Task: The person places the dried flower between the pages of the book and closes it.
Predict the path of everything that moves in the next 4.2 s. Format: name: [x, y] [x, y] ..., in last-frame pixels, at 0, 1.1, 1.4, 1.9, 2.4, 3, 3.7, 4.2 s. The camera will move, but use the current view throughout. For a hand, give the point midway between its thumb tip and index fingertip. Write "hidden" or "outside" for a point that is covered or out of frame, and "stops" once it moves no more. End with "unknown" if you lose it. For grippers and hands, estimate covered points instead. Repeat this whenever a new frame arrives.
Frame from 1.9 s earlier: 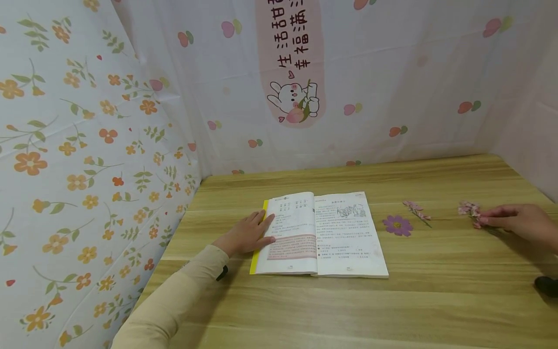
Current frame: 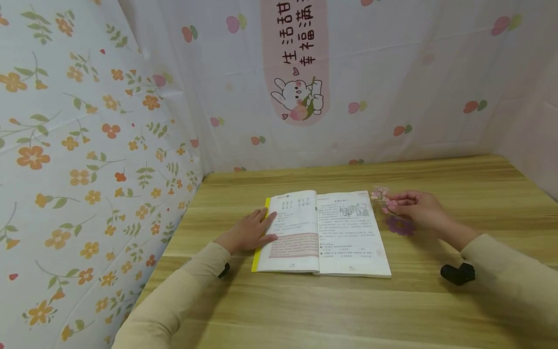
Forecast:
pink dried blossom cluster: [383, 200] [333, 212] [330, 217] stops
right hand: [393, 203] [340, 218] [337, 223] [332, 225] [337, 224] [354, 204] [359, 198] [361, 200]

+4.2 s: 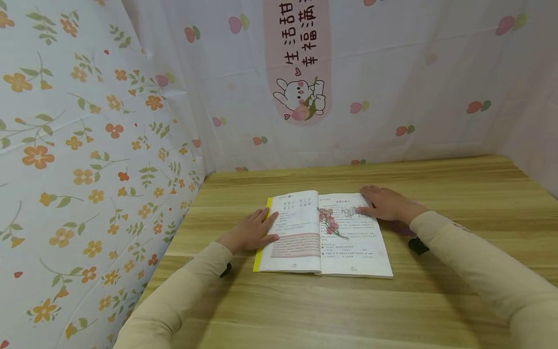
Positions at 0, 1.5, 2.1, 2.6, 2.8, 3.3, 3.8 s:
right hand: [363, 200] [357, 184] [322, 213] [307, 241] [306, 244] [304, 248] unknown

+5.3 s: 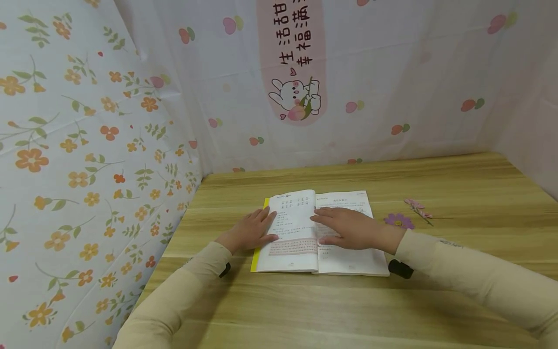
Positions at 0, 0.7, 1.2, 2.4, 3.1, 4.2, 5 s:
slender pink dried flower sprig: [418, 209] [418, 209] [418, 209] [417, 208] [417, 201] [367, 195] [331, 210]
right hand: [318, 232] [382, 201] [426, 200] [427, 216] [430, 212] [377, 203] [340, 217]

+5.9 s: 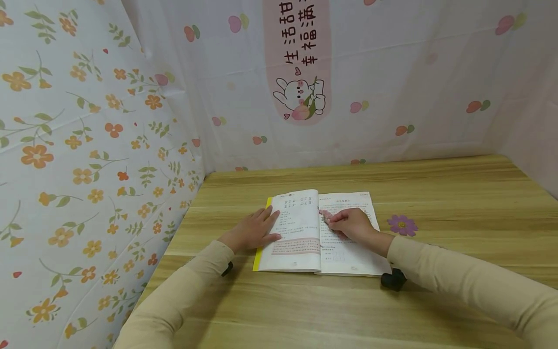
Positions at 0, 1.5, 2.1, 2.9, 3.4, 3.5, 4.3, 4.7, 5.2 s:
right hand: [333, 226] [359, 201] [359, 201] [359, 199] [355, 187] [356, 185] [364, 176] [347, 193] [314, 223]

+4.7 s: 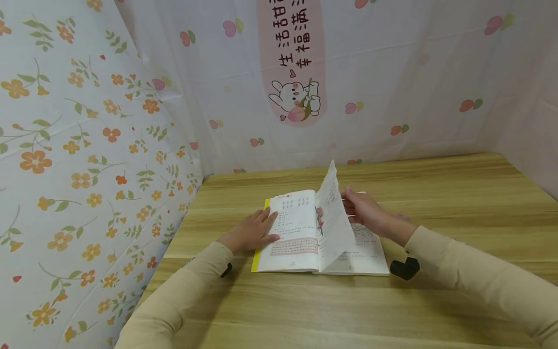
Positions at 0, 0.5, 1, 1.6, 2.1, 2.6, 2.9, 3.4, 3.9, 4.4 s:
left hand: [281, 226] [280, 226] [277, 224] [274, 222] [272, 218] [281, 223] stops
right hand: [342, 192] [310, 223] [300, 244] [300, 248] [299, 250] [299, 252] [299, 253] [298, 252] [301, 245] [325, 229]

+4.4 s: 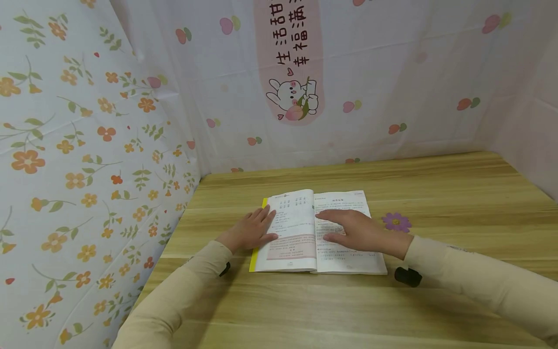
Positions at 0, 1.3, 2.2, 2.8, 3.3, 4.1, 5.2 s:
purple dried flower: [397, 223] [397, 223] [396, 222] [396, 222] [393, 215] [368, 203] [330, 216]
right hand: [323, 228] [401, 204] [400, 214] [400, 218] [401, 213] [377, 201] [335, 213]

